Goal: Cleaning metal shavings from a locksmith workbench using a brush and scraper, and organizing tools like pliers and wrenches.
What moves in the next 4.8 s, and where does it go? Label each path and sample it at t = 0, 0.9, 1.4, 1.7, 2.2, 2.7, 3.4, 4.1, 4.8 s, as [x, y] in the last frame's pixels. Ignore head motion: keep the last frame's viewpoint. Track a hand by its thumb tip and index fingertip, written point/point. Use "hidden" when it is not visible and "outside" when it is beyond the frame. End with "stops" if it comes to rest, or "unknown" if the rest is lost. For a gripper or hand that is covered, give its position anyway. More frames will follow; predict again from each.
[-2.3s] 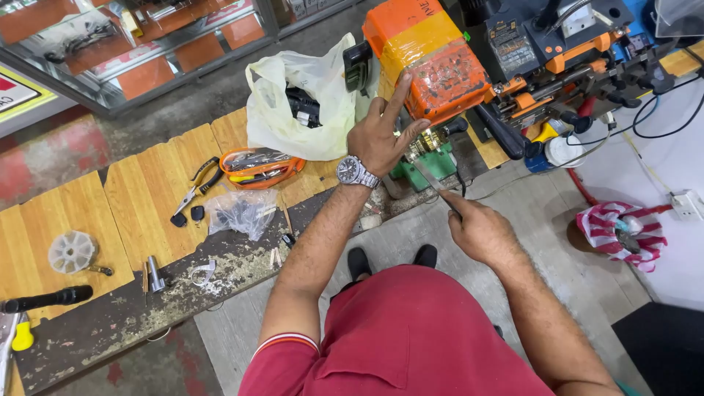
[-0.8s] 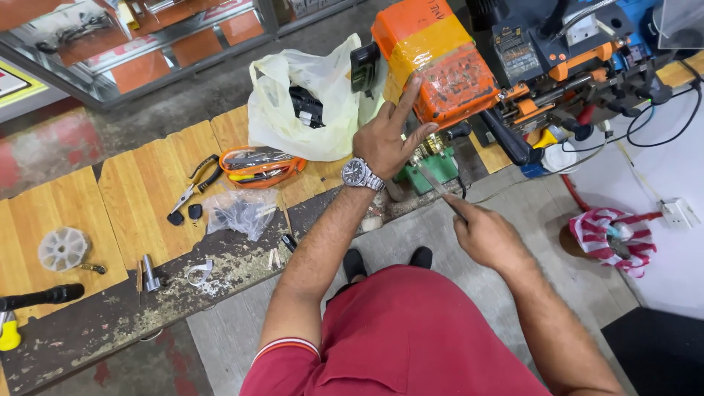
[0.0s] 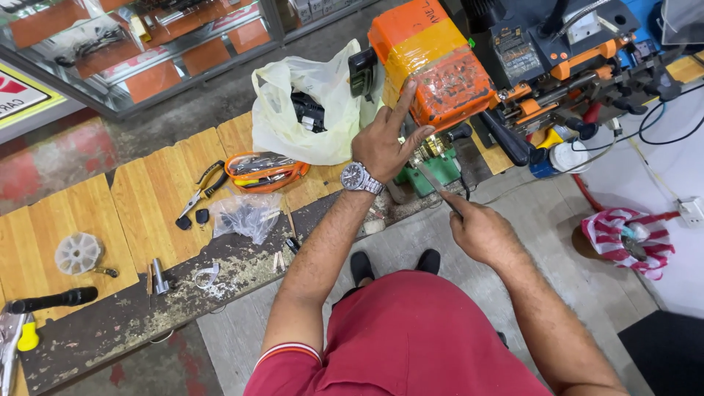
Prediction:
flat metal file with dark handle: [439, 188] [441, 187] [440, 185] [434, 175] [432, 172] [430, 170] [429, 171] [428, 168] [433, 176]
right hand: [453, 217]/[445, 200] [456, 214]/[443, 195] [451, 209]/[440, 191] [447, 202]/[436, 184] [446, 197]/[434, 179] [445, 196]/[432, 177] [443, 197]/[432, 176] [443, 194]/[433, 176] [446, 201]/[434, 184]

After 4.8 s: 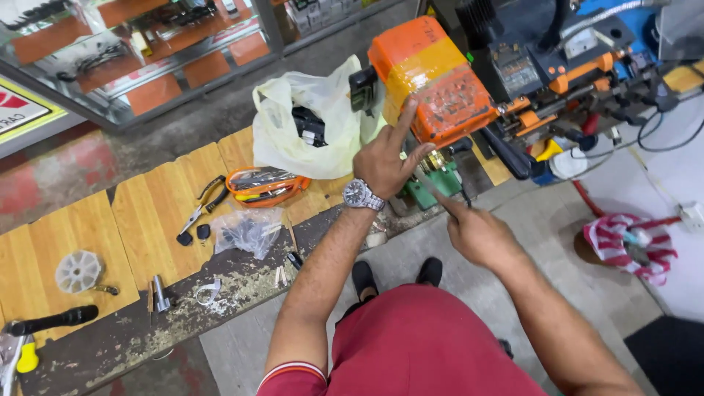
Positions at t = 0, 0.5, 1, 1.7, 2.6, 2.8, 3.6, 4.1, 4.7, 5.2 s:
flat metal file with dark handle: [436, 194] [442, 202] [437, 190] [511, 231] [523, 220] [518, 217] [520, 225] [518, 228] [498, 213] [432, 197]
left hand: [434, 148]/[414, 104] [434, 148]/[414, 102] [434, 147]/[415, 102] [456, 210]/[422, 178] [460, 195]/[411, 165] [472, 227]/[440, 224] [416, 168]/[413, 193] [397, 167]/[406, 193] [376, 157]/[349, 149] [405, 133]/[385, 110]
right hand: [448, 220]/[437, 201] [463, 233]/[449, 213] [451, 218]/[438, 197] [527, 252]/[510, 229] [540, 234]/[521, 215] [539, 232]/[518, 214] [540, 239]/[518, 221] [538, 242]/[516, 224] [523, 232]/[499, 214] [447, 226]/[437, 202]

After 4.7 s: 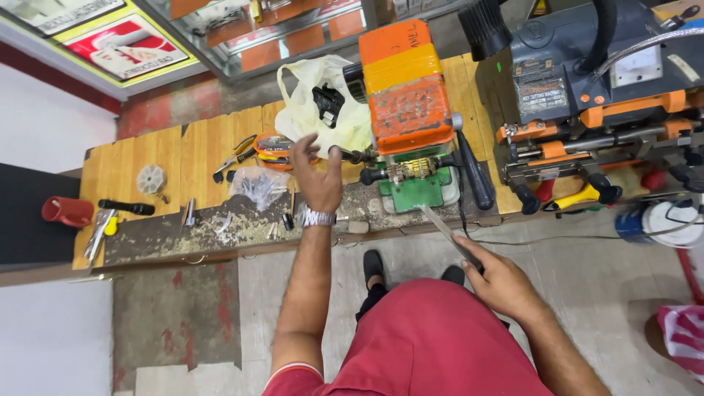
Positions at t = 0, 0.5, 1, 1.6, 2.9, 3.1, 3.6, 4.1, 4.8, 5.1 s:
flat metal file with dark handle: [451, 236] [399, 202] [397, 200] [385, 199] [391, 207] [395, 206] [390, 200] [380, 187] stops
left hand: [334, 148]/[314, 135] [368, 133]/[358, 108] [362, 135]/[358, 107] [363, 136]/[358, 107] [366, 136]/[362, 107] stops
right hand: [465, 263]/[455, 237] [403, 233]/[403, 208] [400, 237]/[401, 209] [385, 229]/[386, 206] [386, 246]/[396, 219] [394, 243]/[400, 222] [390, 232]/[396, 212] [379, 217]/[386, 199] stops

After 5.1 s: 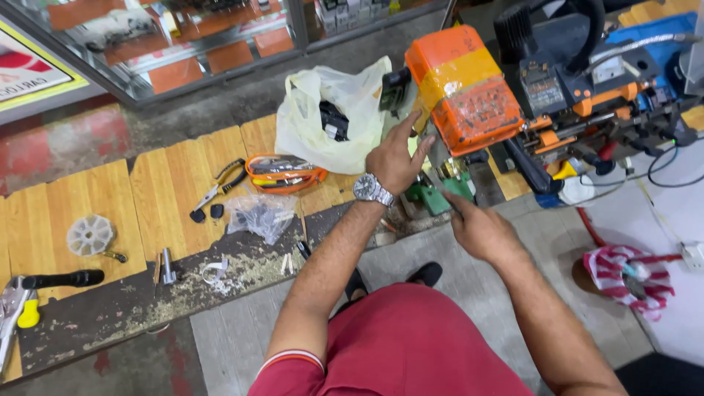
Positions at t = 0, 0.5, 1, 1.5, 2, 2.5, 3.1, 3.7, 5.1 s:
flat metal file with dark handle: [439, 186] [446, 200] [451, 210] [449, 202] [448, 197] [447, 194] [453, 200] [500, 236] [513, 241]
left hand: [431, 139]/[419, 111] [431, 139]/[418, 110] [430, 135]/[417, 107] [434, 137]/[419, 108] [435, 138]/[418, 108] [433, 138]/[414, 108] [432, 139]/[414, 108] [444, 126]/[418, 104] [439, 117]/[409, 98]
right hand: [454, 216]/[445, 197] [467, 234]/[457, 217] [469, 243]/[461, 225] [465, 234]/[457, 216] [464, 229]/[454, 211] [463, 226]/[454, 207] [470, 233]/[457, 210] [509, 257]/[494, 232] [525, 260]/[511, 237]

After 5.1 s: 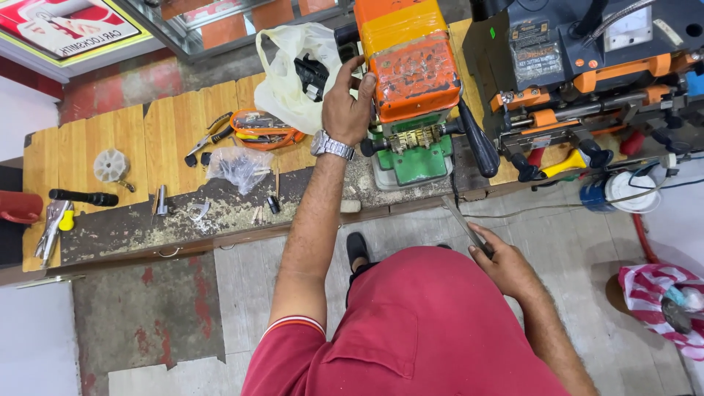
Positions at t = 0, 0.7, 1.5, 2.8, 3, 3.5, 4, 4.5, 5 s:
flat metal file with dark handle: [468, 228] [474, 232] [489, 227] [439, 220] [432, 206] [402, 171] [391, 169] [389, 165] [385, 165]
left hand: [369, 78]/[361, 57] [369, 77]/[361, 56] [361, 75]/[357, 60] [346, 182]/[321, 154] [344, 151]/[317, 122] [392, 116]/[362, 53] [385, 126]/[365, 60] stops
right hand: [472, 249]/[469, 224] [480, 256]/[475, 230] [493, 253]/[488, 232] [444, 240]/[442, 224] [437, 239]/[434, 197] [410, 205]/[407, 181] [397, 203]/[400, 182] [392, 196]/[395, 177] [385, 200]/[391, 179]

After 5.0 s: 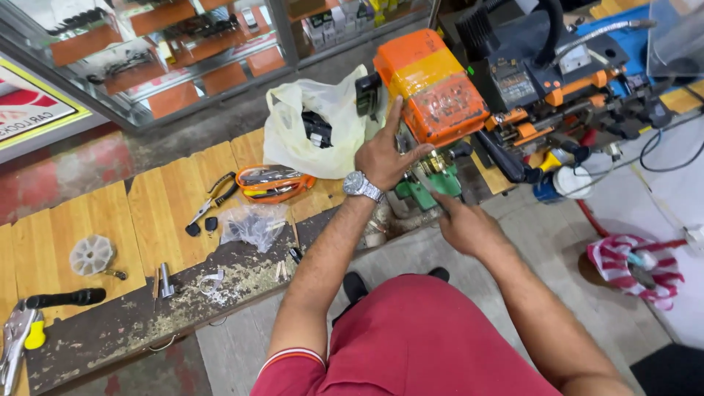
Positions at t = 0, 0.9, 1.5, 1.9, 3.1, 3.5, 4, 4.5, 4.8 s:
right hand: [442, 219]/[435, 201] [445, 216]/[435, 197] [452, 221]/[442, 203] [451, 221]/[440, 203] [444, 215]/[433, 194] [458, 229]/[447, 209] [451, 228]/[443, 210] [449, 223]/[440, 202] [453, 224]/[445, 205]

